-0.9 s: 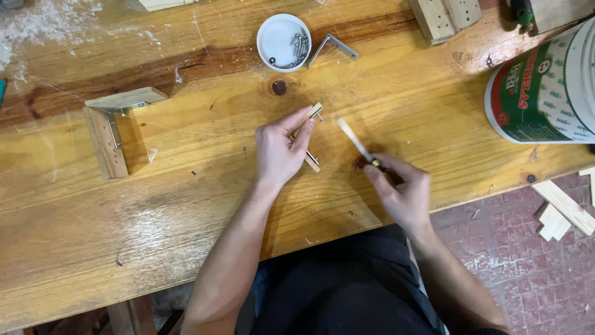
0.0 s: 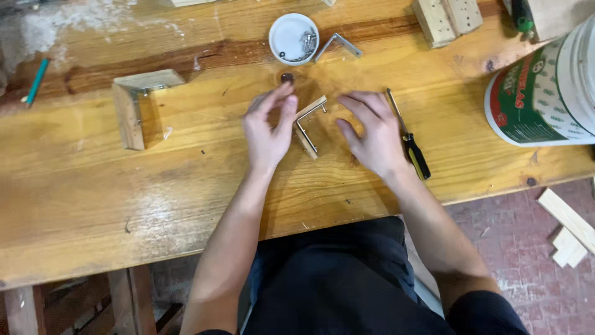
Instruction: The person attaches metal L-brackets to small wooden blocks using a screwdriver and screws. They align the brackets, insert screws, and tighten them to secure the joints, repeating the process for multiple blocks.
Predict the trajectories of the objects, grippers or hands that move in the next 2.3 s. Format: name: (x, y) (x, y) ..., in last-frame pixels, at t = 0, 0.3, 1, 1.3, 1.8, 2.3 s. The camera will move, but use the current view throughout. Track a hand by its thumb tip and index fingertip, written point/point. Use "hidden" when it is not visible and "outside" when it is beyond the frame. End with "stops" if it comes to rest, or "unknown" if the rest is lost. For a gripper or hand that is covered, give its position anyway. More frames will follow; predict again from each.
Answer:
wooden blocks joined by metal L-bracket: (304, 123) (302, 125) (257, 130) (238, 113) (213, 75) (211, 73)
left hand: (293, 97)/(290, 85) (294, 142)/(289, 145) (259, 133)/(251, 122) (241, 119)/(238, 108) (220, 85)/(218, 78) (226, 90)/(206, 82)
right hand: (340, 118)/(338, 100) (324, 113)/(317, 95) (258, 122)/(251, 101) (252, 100)/(247, 89) (225, 63)/(226, 55) (224, 63)/(219, 53)

